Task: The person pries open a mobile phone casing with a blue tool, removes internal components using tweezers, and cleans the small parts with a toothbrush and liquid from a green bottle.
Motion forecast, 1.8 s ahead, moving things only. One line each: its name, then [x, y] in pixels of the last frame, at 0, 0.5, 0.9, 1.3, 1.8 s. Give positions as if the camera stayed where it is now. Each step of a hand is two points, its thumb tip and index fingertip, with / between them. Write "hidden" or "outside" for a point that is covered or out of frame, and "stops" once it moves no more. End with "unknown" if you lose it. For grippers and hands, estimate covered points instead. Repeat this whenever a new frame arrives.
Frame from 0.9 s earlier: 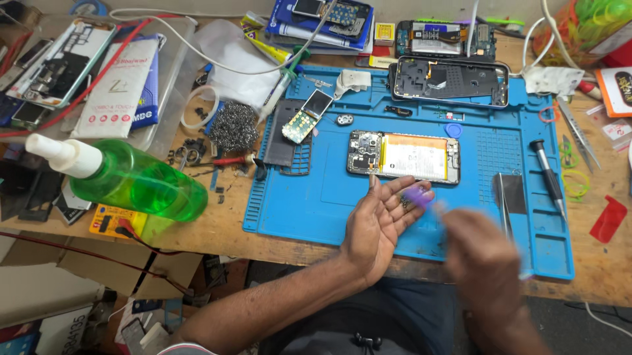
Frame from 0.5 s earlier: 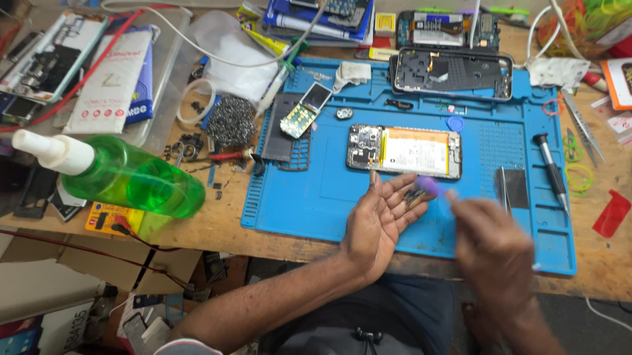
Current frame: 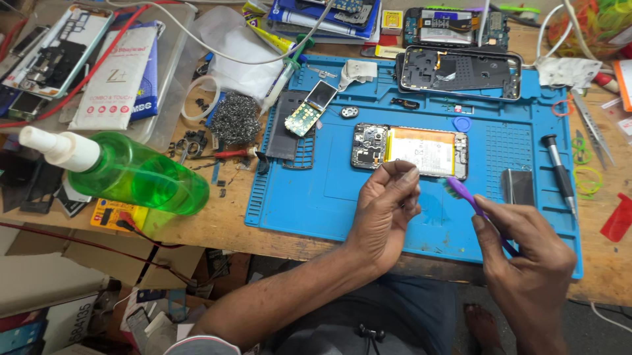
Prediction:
purple and teal toothbrush: [490, 219] [443, 236] [446, 232] [513, 196] [531, 216]
small phone circuit board: [412, 197] [406, 196] [392, 202] [393, 198] [389, 195]
left hand: [407, 176]/[413, 169] [357, 163]/[424, 157] [351, 165]/[420, 157] [390, 180]/[409, 157] [400, 195]/[403, 172]
right hand: [476, 218]/[481, 195] [437, 232]/[433, 210] [431, 233]/[423, 213] [505, 203]/[511, 178] [573, 25]/outside

